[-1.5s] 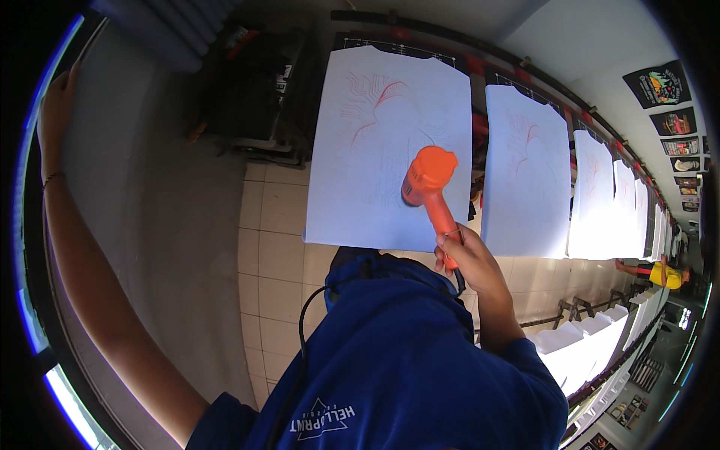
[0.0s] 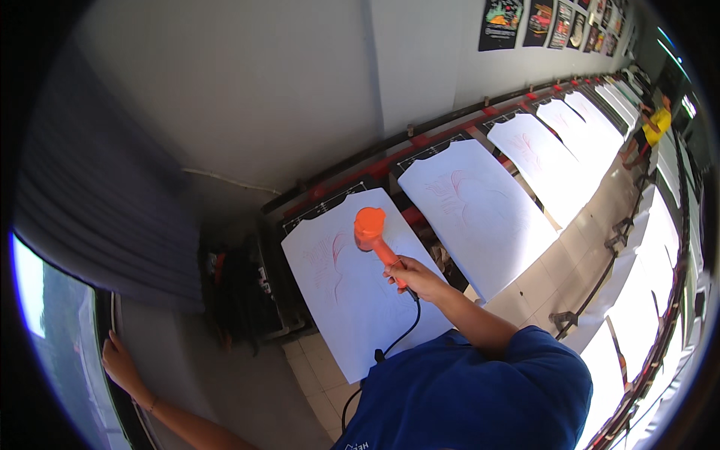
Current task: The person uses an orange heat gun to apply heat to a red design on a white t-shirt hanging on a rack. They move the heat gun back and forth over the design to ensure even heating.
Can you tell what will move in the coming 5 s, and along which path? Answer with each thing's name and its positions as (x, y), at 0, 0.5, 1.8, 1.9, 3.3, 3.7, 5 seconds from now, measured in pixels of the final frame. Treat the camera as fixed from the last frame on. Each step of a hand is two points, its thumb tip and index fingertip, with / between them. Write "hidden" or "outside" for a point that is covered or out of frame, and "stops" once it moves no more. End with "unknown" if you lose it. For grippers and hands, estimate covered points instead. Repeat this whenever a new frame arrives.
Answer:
orange heat gun: (375, 240) (425, 230) (494, 133) (493, 133) (502, 138) (487, 152) (497, 160)
left hand: (109, 333)/(115, 348) (145, 348)/(144, 347) (384, 392)/(390, 391) (380, 392)/(386, 390) (381, 390)/(390, 389) (419, 254)/(418, 264) unknown
right hand: (387, 270)/(384, 270) (447, 250)/(438, 257) (501, 145)/(500, 151) (499, 145)/(499, 152) (509, 150)/(508, 156) (500, 162)/(499, 169) (515, 172)/(514, 178)

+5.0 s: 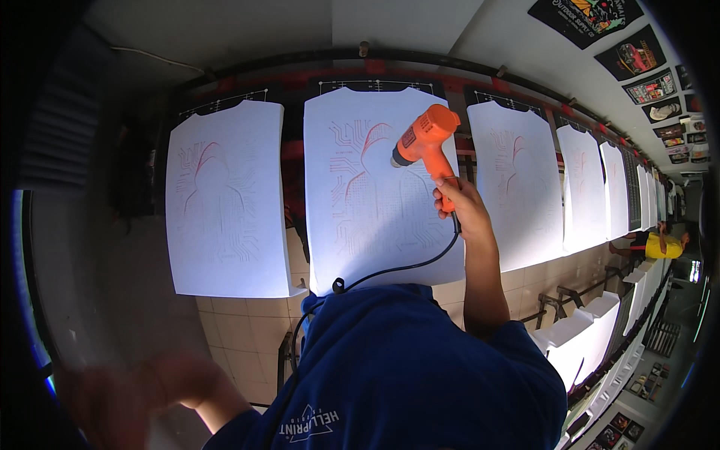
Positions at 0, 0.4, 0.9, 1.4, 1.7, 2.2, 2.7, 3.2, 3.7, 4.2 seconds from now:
orange heat gun: (431, 147) (461, 156) (478, 171) (393, 179) (469, 179) (396, 194) (479, 192) (375, 204) (480, 206) (395, 215)
right hand: (443, 180)/(440, 185) (462, 185)/(459, 190) (476, 199)/(473, 201) (411, 214)/(411, 219) (472, 212)/(468, 212) (414, 229)/(414, 233) (482, 225)/(477, 227) (396, 243)/(396, 245) (480, 239)/(478, 244) (413, 253)/(413, 257)

